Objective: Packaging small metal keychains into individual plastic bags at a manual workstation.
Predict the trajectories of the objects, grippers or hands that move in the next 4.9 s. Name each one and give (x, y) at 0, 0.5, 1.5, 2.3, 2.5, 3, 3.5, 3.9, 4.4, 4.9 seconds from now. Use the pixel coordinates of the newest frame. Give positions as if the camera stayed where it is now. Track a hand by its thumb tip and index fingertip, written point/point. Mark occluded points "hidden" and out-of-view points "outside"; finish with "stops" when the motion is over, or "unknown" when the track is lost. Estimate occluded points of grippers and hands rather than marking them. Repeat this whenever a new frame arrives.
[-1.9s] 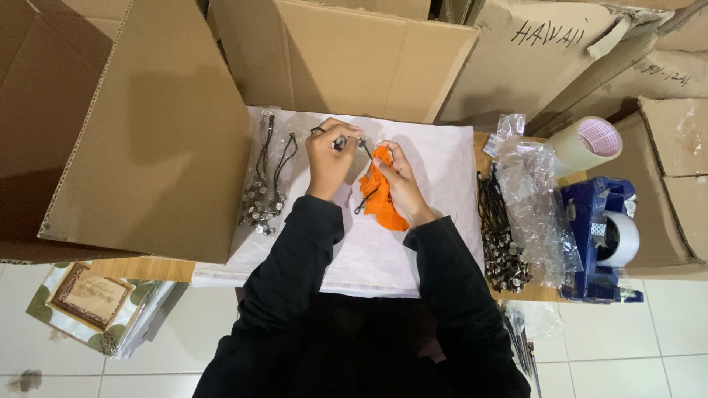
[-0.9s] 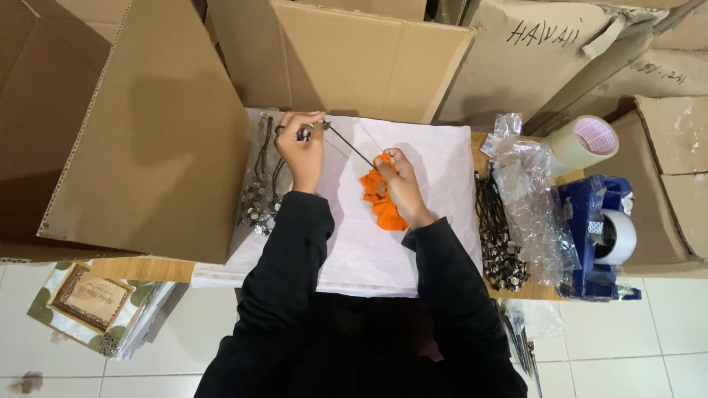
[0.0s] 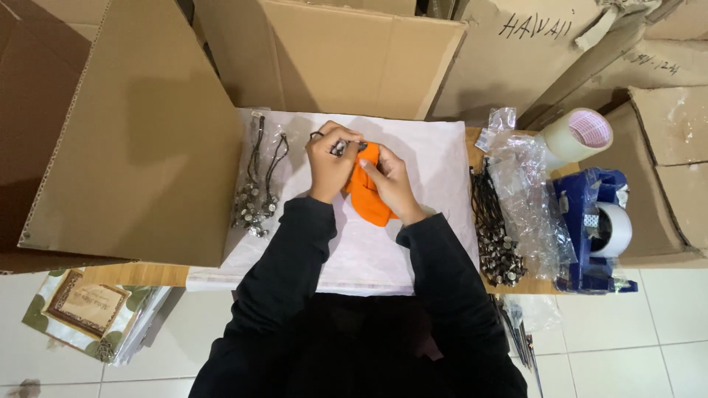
black cord keychain with metal beads: (342, 147) (330, 143) (294, 132) (289, 130) (308, 136) (339, 155) (278, 133) (275, 132) (279, 132) (294, 136)
orange cloth: (366, 190) (368, 193) (367, 213) (378, 209) (391, 178) (370, 201) (359, 211) (366, 212) (373, 220) (365, 192)
left hand: (355, 141)/(361, 140) (340, 132)/(347, 134) (300, 115)/(305, 119) (296, 116)/(300, 118) (320, 122)/(323, 123) (347, 142)/(354, 149) (280, 120)/(287, 123) (278, 117)/(284, 121) (285, 118)/(288, 119) (302, 122)/(307, 124)
right hand: (361, 164)/(360, 146) (363, 159)/(351, 170) (349, 200)/(338, 205) (357, 183)/(357, 196) (408, 141)/(396, 140) (365, 167)/(357, 168) (342, 201)/(337, 212) (347, 194)/(359, 209) (364, 228)/(381, 226) (364, 165)/(356, 154)

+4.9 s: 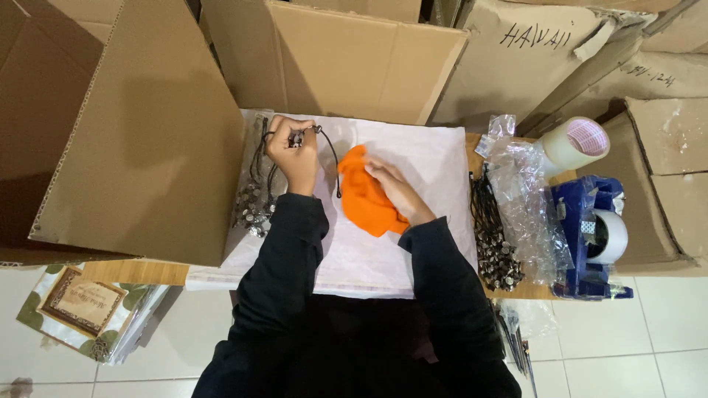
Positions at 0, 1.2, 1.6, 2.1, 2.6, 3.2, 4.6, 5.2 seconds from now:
black cord keychain with metal beads: (299, 138) (347, 153) (352, 155) (339, 151) (339, 151) (346, 156) (284, 133) (279, 133)
orange cloth: (366, 196) (362, 207) (364, 209) (369, 206) (362, 210) (363, 212) (377, 206) (395, 191)
left hand: (307, 125)/(312, 127) (349, 142)/(359, 145) (355, 143)/(363, 148) (343, 137)/(351, 146) (339, 136)/(347, 146) (349, 136)/(353, 152) (285, 115)/(289, 118) (287, 111)/(290, 119)
right hand: (366, 168)/(359, 158) (369, 184)/(360, 159) (362, 167)/(361, 154) (366, 172)/(368, 169) (356, 181)/(353, 189) (359, 175)/(365, 168) (386, 157)/(389, 145) (428, 136)/(432, 134)

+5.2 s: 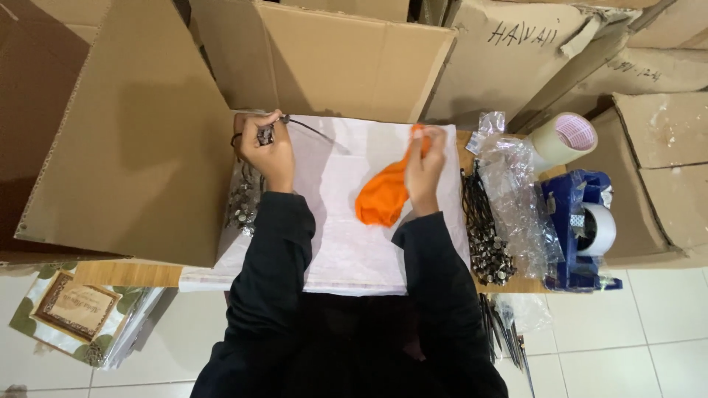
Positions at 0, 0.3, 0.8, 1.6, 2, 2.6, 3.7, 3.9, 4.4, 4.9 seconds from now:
black cord keychain with metal beads: (269, 133) (304, 138) (330, 167) (313, 146) (331, 141) (376, 160) (381, 171) (378, 171) (373, 165) (374, 165)
orange cloth: (386, 189) (395, 182) (400, 172) stops
left hand: (277, 111)/(280, 119) (317, 122)/(321, 128) (339, 158)/(345, 157) (268, 131)/(269, 126) (264, 118)/(268, 111) (371, 159)/(376, 151) (376, 167)/(356, 171) (375, 169)/(358, 174) (372, 171)/(354, 179) (374, 171)/(364, 174)
right hand: (418, 134)/(422, 132) (399, 143)/(424, 128) (336, 157)/(329, 150) (340, 132)/(340, 125) (388, 130)/(385, 122) (378, 154)/(382, 146) (395, 141)/(382, 151) (380, 145)/(375, 170) (369, 156)/(368, 159) (375, 149)/(370, 145)

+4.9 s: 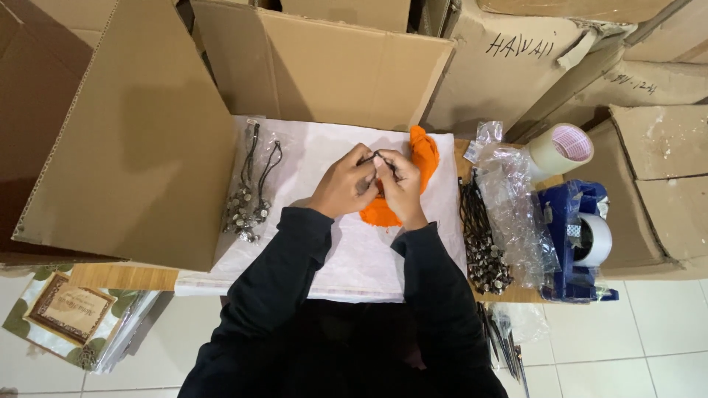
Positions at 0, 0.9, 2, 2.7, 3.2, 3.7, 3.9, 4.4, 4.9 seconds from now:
black cord keychain with metal beads: (375, 175) (374, 178) (378, 179) (379, 182) (366, 170) (350, 184) (357, 196) (340, 192) (288, 171)
left hand: (375, 180)/(365, 183) (371, 153)/(375, 152) (381, 160)/(384, 158) (377, 155)/(380, 152) (362, 145)/(371, 144) (293, 123)/(297, 118) (289, 125)/(295, 123) (293, 130)/(301, 130) (310, 158)/(288, 145)
right hand: (377, 158)/(371, 155) (377, 158)/(370, 159) (391, 153)/(389, 152) (380, 160)/(379, 164) (352, 170)/(358, 148) (353, 175)/(356, 191) (352, 181)/(341, 192) (326, 180)/(323, 179) (273, 174)/(281, 178)

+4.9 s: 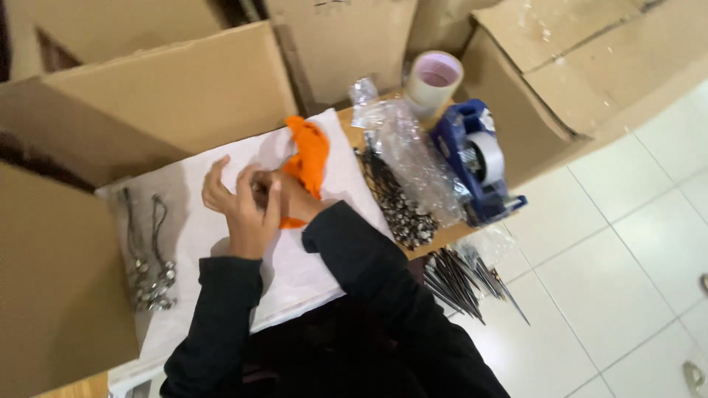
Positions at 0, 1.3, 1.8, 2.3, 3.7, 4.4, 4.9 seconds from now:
black cord keychain with metal beads: (263, 192) (240, 215) (333, 184) (337, 181) (384, 176) (446, 151) (425, 158)
clear plastic bag: hidden (296, 177) (281, 173) (305, 171) (290, 152) (325, 160) (374, 204)
left hand: (281, 181)/(258, 169) (319, 189)/(281, 169) (254, 149)/(222, 138) (280, 141)/(251, 129) (237, 130)/(229, 142) (227, 162)/(305, 161) (256, 152)/(255, 125)
right hand: (248, 195)/(256, 199) (268, 185)/(259, 187) (340, 160)/(329, 168) (349, 181)/(339, 185) (361, 179)/(367, 168) (414, 141)/(420, 137) (382, 169)/(386, 166)

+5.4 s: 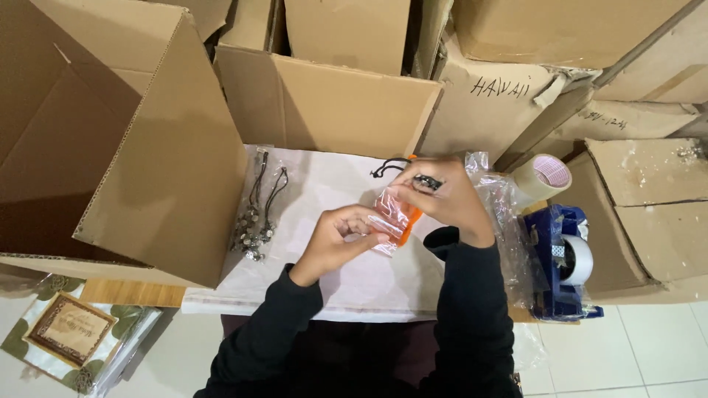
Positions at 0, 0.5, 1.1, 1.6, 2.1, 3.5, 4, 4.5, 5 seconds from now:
black cord keychain with metal beads: (425, 181) (439, 202) (424, 208) (417, 212) (427, 204) (437, 175) (428, 177) (407, 203) (398, 222)
clear plastic bag: (383, 223) (368, 255) (370, 260) (369, 254) (377, 239) (379, 247) stops
left hand: (388, 243)/(386, 221) (385, 234)/(385, 229) (378, 229)/(391, 237) (382, 235)/(374, 219) (380, 236)/(376, 212) (386, 249)/(371, 221) (389, 253)/(371, 228) (389, 254)/(372, 232) (395, 261)/(374, 242)
right hand: (387, 194)/(392, 192) (394, 212)/(401, 209) (391, 217)/(389, 193) (382, 219)/(391, 198) (421, 198)/(410, 189) (477, 163)/(429, 121) (461, 167)/(416, 131) (426, 208)/(389, 160) (408, 201)/(404, 162)

